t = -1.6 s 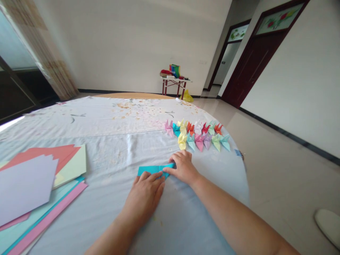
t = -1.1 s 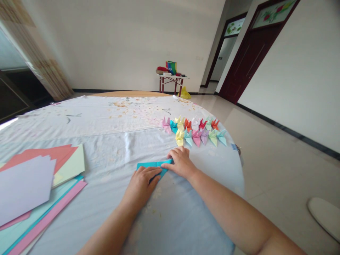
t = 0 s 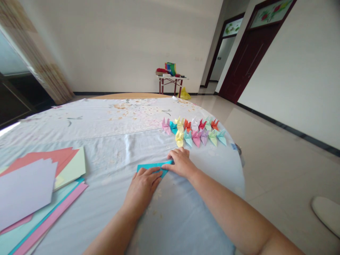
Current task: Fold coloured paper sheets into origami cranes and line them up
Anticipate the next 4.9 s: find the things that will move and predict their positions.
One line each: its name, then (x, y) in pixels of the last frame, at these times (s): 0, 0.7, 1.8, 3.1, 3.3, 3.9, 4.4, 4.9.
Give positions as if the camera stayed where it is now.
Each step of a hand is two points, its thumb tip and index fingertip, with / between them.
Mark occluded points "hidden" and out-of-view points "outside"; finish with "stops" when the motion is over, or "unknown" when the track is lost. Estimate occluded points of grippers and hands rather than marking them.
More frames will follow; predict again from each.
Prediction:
left hand: (162, 178)/(166, 172) (162, 179)/(165, 173) (164, 183)/(162, 178) (146, 170)/(133, 155) (153, 177)/(150, 168) (154, 179)/(154, 176) stops
right hand: (162, 167)/(169, 159) (173, 157)/(181, 153) (165, 168)/(168, 163) (165, 166)/(163, 151) (164, 167)/(161, 152) (174, 169)/(165, 168) (171, 173)/(168, 171) (158, 167)/(162, 165)

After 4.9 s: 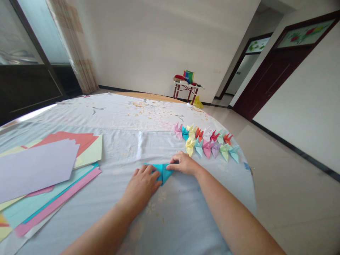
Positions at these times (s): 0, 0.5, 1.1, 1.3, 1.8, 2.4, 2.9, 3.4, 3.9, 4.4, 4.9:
left hand: (161, 181)/(162, 178) (162, 181)/(167, 176) (162, 179)/(166, 178) (163, 179)/(166, 177) (164, 183)/(165, 178) (164, 177)/(164, 180) (164, 180)/(167, 171) stops
right hand: (167, 168)/(170, 167) (167, 168)/(171, 167) (167, 168)/(171, 167) (167, 168)/(171, 166) (166, 168)/(171, 167) (166, 168)/(171, 167) (166, 168)/(171, 167) (166, 168)/(170, 166) (169, 168)/(174, 153) (169, 172)/(176, 159) (177, 164)/(181, 159)

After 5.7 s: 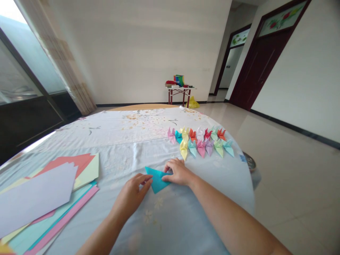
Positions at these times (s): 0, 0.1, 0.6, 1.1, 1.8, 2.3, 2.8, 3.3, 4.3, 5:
turquoise origami paper: (157, 179) (158, 179) (158, 167) (160, 167) (162, 170) (167, 174) (162, 179) (161, 180) stops
left hand: (152, 181)/(155, 177) (154, 183)/(156, 182) (156, 173)/(154, 170) (157, 170)/(155, 162) (161, 170)/(159, 162) (163, 176)/(163, 163) (161, 171)/(157, 163) (158, 168)/(160, 170) (155, 167)/(157, 167) (160, 171)/(158, 166)
right hand: (163, 181)/(166, 173) (164, 180)/(166, 174) (164, 170)/(166, 165) (167, 169)/(165, 170) (166, 168)/(167, 167) (169, 167)/(165, 164) (167, 171)/(163, 169) (167, 172)/(163, 169) (172, 165)/(166, 160) (167, 172)/(166, 171)

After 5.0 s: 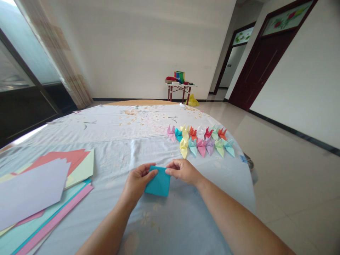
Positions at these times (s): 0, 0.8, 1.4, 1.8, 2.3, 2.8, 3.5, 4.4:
left hand: (159, 170)/(157, 165) (160, 179)/(164, 174) (158, 180)/(164, 175) (158, 179)/(164, 173) (159, 185)/(163, 179) (160, 185)/(163, 176) (162, 194)/(162, 183) (154, 184)/(157, 180)
right hand: (166, 172)/(166, 171) (170, 172)/(169, 168) (172, 172)/(164, 170) (174, 171)/(169, 169) (168, 174)/(167, 172) (169, 176)/(166, 171) (165, 174)/(158, 167) (164, 173)/(158, 166)

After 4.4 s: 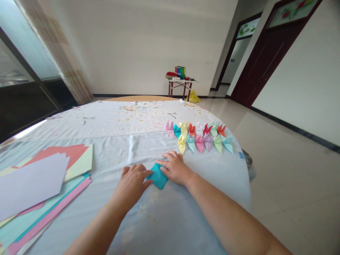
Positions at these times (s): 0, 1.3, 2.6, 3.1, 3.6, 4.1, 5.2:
left hand: (151, 179)/(154, 175) (160, 183)/(165, 177) (156, 189)/(165, 186) (152, 189)/(163, 190) (150, 189)/(163, 190) (148, 190)/(163, 191) (148, 193)/(161, 194)
right hand: (161, 168)/(156, 161) (171, 175)/(167, 173) (162, 173)/(166, 171) stops

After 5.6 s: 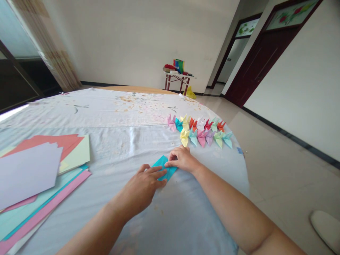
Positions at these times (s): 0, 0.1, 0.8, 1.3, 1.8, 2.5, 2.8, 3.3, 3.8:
left hand: (154, 186)/(168, 187) (155, 186)/(169, 187) (153, 188)/(168, 192) (151, 189)/(167, 196) (152, 168)/(159, 159) (149, 175)/(155, 172) (152, 174)/(157, 178) (156, 168)/(161, 171) (157, 171)/(159, 168)
right hand: (164, 165)/(170, 162) (164, 166)/(170, 162) (168, 161)/(173, 160) (168, 160)/(172, 159) (165, 168)/(166, 163) (162, 169)/(162, 166) (161, 176)/(160, 167) (162, 172)/(160, 171) (159, 178)/(162, 173)

